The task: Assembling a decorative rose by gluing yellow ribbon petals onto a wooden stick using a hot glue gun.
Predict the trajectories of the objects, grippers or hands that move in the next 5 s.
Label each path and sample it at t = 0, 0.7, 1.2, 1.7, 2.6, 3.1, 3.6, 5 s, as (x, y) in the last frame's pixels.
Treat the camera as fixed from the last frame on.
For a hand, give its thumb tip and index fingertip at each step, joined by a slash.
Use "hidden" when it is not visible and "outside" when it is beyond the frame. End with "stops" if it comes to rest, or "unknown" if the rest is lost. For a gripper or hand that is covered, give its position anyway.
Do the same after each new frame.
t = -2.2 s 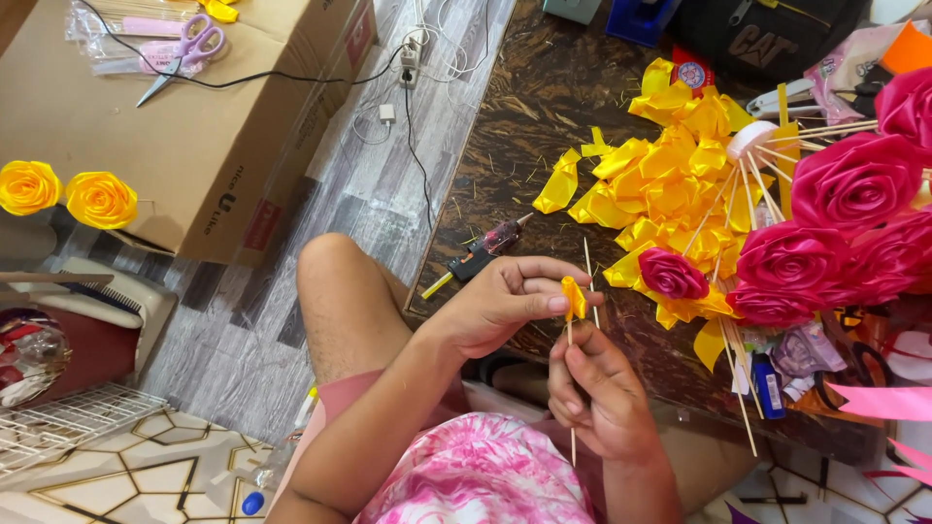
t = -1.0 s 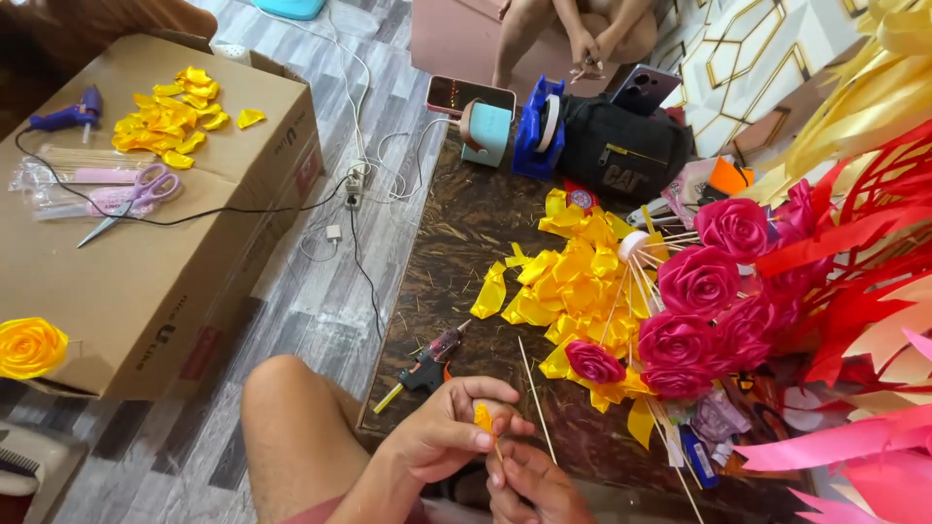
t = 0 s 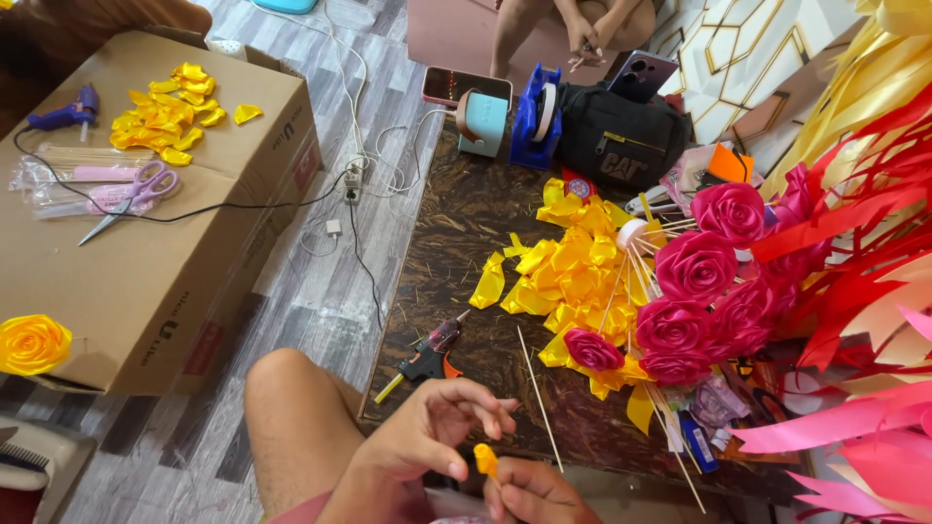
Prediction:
wooden stick with yellow ribbon rosebud: (488, 466) (565, 427) (556, 420) (561, 418) (617, 401) (583, 424) (557, 407) (521, 442)
left hand: (458, 477)/(495, 408) (458, 427)/(462, 389) (444, 422)/(445, 397) (425, 397)/(420, 365) (42, 348)/(9, 343) (351, 399)/(359, 405) (540, 424)/(549, 404) (529, 458)/(530, 446)
right hand: (505, 491)/(498, 513) (570, 460)/(559, 478) (562, 452)/(549, 469) (567, 449)/(553, 466) (613, 438)/(608, 463) (577, 457)/(574, 488) (560, 440)/(552, 463) (525, 465)/(509, 486)

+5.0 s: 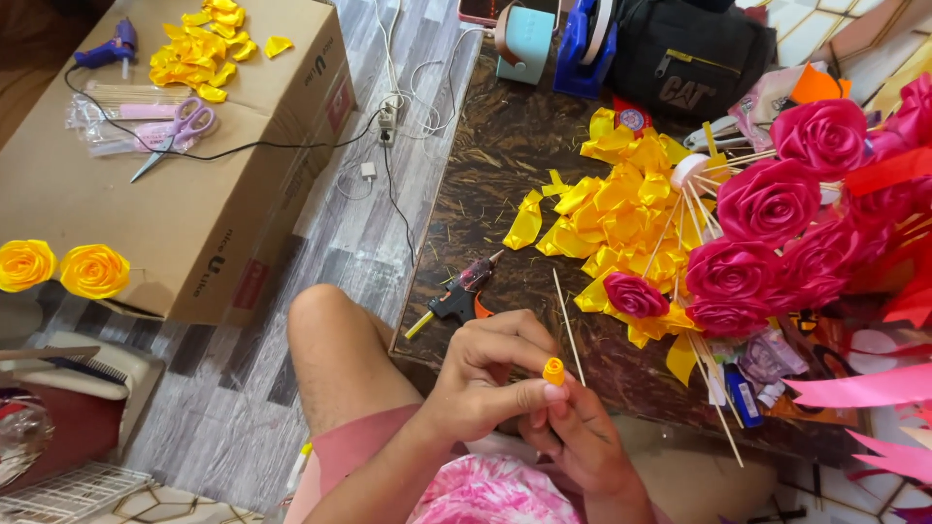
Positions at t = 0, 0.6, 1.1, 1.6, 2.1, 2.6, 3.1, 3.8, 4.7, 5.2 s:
wooden stick with yellow ribbon rosebud: (553, 376) (537, 333) (522, 340) (520, 339) (548, 334) (626, 323) (624, 312) (687, 382) (696, 389) (607, 350)
left hand: (562, 389)/(563, 377) (547, 341)/(548, 337) (536, 349)/(520, 361) (544, 351)/(500, 350) (457, 363)/(446, 315) (537, 415)/(534, 299) (541, 434)/(555, 331) (309, 320)/(290, 279) (246, 283)/(257, 264) (292, 307)/(280, 290)
right hand: (557, 400)/(539, 418) (545, 384)/(527, 382) (536, 389)/(511, 387) (539, 385)/(517, 385) (553, 387)/(530, 394) (567, 371)/(578, 342) (560, 364)/(553, 349) (636, 416)/(638, 420) (683, 423)/(653, 416) (610, 393)/(585, 385)

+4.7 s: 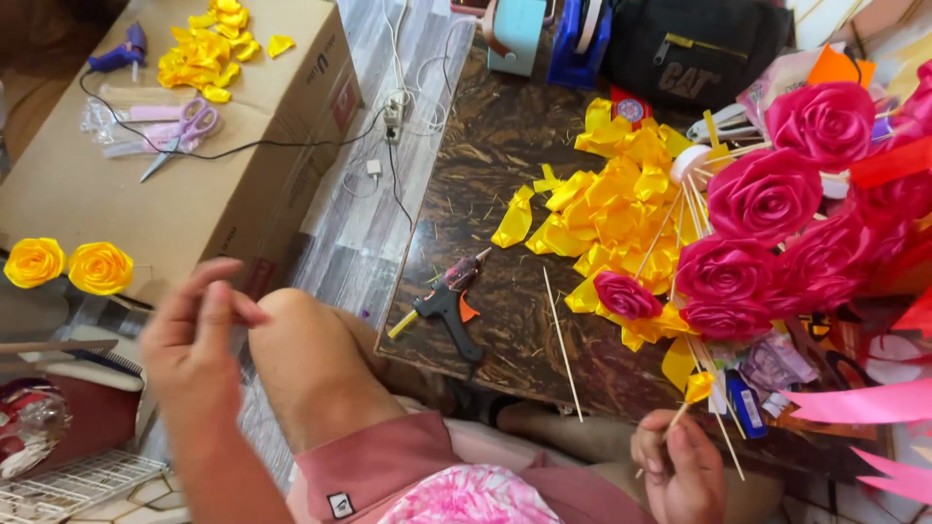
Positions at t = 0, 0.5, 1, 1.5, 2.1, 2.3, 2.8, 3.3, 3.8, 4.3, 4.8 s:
wooden stick with yellow ribbon rosebud: (693, 396) (599, 353) (606, 360) (660, 410) (577, 397) (573, 389) (576, 371) (583, 355) (507, 330) (444, 352) (417, 350)
yellow ribbon petal: (514, 220) (514, 220) (514, 220) (532, 147) (580, 177) (582, 178) (541, 243) (566, 296) (559, 348) (513, 372) (467, 360)
left hand: (221, 284)/(233, 264) (285, 306)/(275, 289) (463, 228)/(465, 222) (532, 145)/(537, 154) (604, 185)/(591, 170) (603, 183)/(596, 181) (528, 258)/(542, 225) (556, 307)/(567, 303) (525, 340)/(554, 355) (462, 359)/(490, 372) (454, 369)/(458, 371)
right hand: (678, 432)/(647, 423) (601, 398)/(576, 389) (612, 405)/(589, 397) (656, 460)/(633, 446) (591, 447)/(571, 438) (591, 436)/(569, 429) (589, 414)/(569, 410) (588, 407)/(570, 397) (529, 397)/(518, 376) (529, 376)/(526, 370) (482, 373)/(476, 365)

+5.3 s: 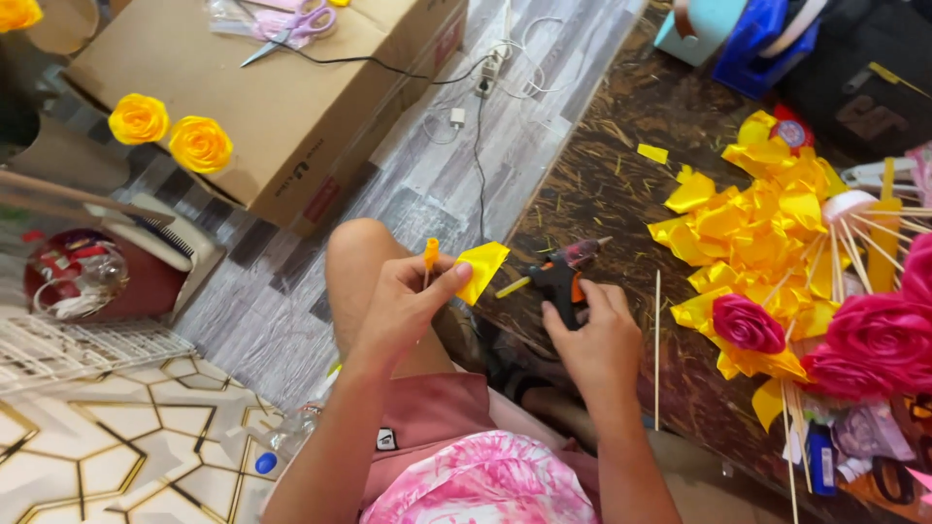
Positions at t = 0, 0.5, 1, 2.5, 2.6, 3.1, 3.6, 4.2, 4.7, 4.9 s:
wooden stick with yellow ribbon rosebud: (431, 259) (455, 252) (490, 263) (502, 268) (502, 271) (507, 275) (512, 277) (522, 276) stops
black hot glue gun: (556, 277) (606, 334) (602, 359) (601, 358) (601, 358) (605, 355) (610, 355) (628, 346) (637, 344) (638, 342)
yellow ribbon petal: (481, 269) (495, 256) (529, 273) (536, 286) (536, 287) (541, 291) (543, 294) stops
left hand: (470, 272)/(469, 279) (486, 260)/(475, 286) (520, 274)/(515, 295) (529, 281)/(525, 304) (528, 284)/(524, 305) (531, 288)/(523, 311) (536, 292)/(527, 314) (545, 289)/(527, 316) stops
right hand: (548, 308)/(580, 284) (586, 362)/(576, 339) (566, 351)/(572, 356) (575, 355)/(593, 378) (577, 355)/(591, 378) (583, 355)/(585, 367) (583, 353)/(585, 358) (600, 345)/(602, 355) (608, 343)/(606, 346) (612, 343)/(610, 345)

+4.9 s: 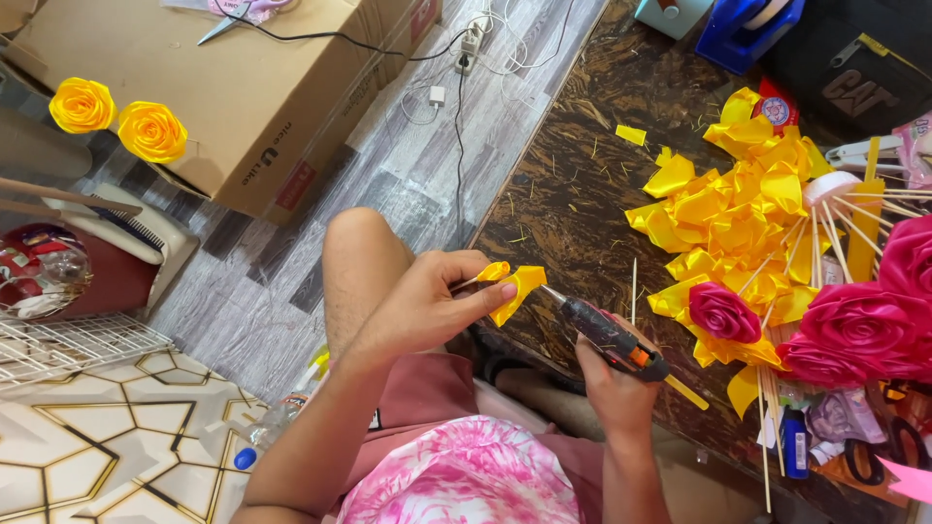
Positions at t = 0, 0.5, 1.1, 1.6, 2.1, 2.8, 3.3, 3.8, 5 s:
wooden stick with yellow ribbon rosebud: (492, 272) (492, 279) (434, 272) (436, 260) (429, 246) (433, 252) (524, 304) (533, 287) (526, 305)
black hot glue gun: (610, 336) (612, 331) (550, 263) stops
yellow ribbon petal: (518, 288) (518, 297) (474, 289) (479, 266) (471, 254) (503, 270) (456, 230) (504, 275) (512, 294)
left hand: (516, 287)/(499, 312) (515, 296)/(507, 316) (462, 292)/(462, 306) (466, 273)/(467, 284) (460, 255)/(467, 269) (487, 272)/(485, 272) (445, 241)/(450, 228) (493, 279)/(493, 233) (481, 305)/(521, 267)
right hand: (588, 333)/(586, 336) (590, 330)/(589, 326) (530, 298)/(577, 270) (510, 306)/(580, 271) (517, 310)/(583, 281) (481, 334)/(476, 324) (548, 360)/(539, 343) (560, 338)/(543, 327) (564, 342)/(554, 325)

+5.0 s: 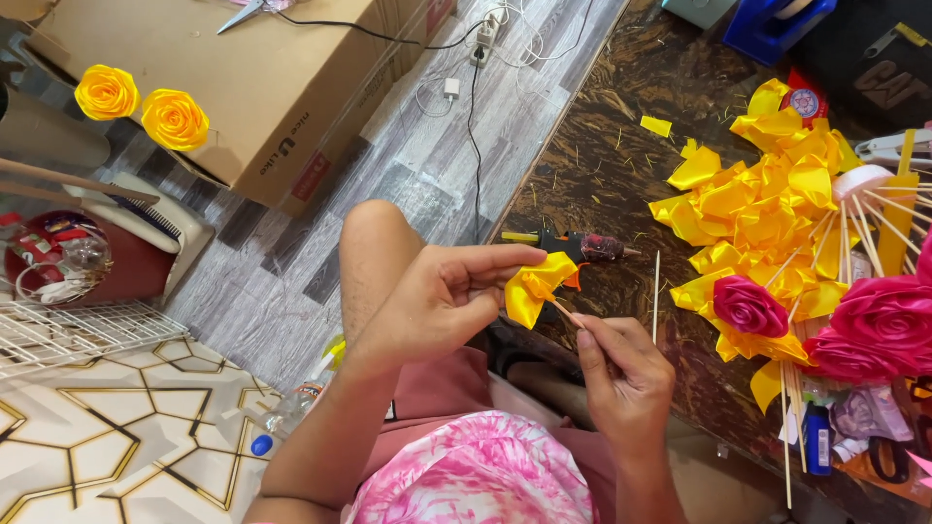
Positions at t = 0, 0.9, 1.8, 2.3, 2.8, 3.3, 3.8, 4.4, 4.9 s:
wooden stick with yellow ribbon rosebud: (549, 295) (575, 276) (583, 273) (574, 272) (570, 265) (563, 266) (573, 272) (578, 293) (578, 319)
yellow ribbon petal: (536, 284) (579, 263) (588, 258) (584, 260) (583, 259) (569, 261) (584, 263) (575, 284) (576, 313)
left hand: (505, 295)/(546, 257) (570, 287)/(577, 230) (582, 296)/(580, 233) (580, 292)/(575, 235) (580, 277)/(574, 234) (563, 262)/(563, 234) (573, 285)/(582, 247) (573, 319)/(599, 278) (575, 347)/(608, 307)
right hand: (585, 334)/(576, 316) (607, 330)/(608, 308) (607, 325)/(610, 303) (601, 324)/(612, 308) (609, 318)/(624, 306) (606, 317)/(614, 307) (609, 331)/(603, 313) (606, 347)/(586, 350) (599, 366)/(580, 376)

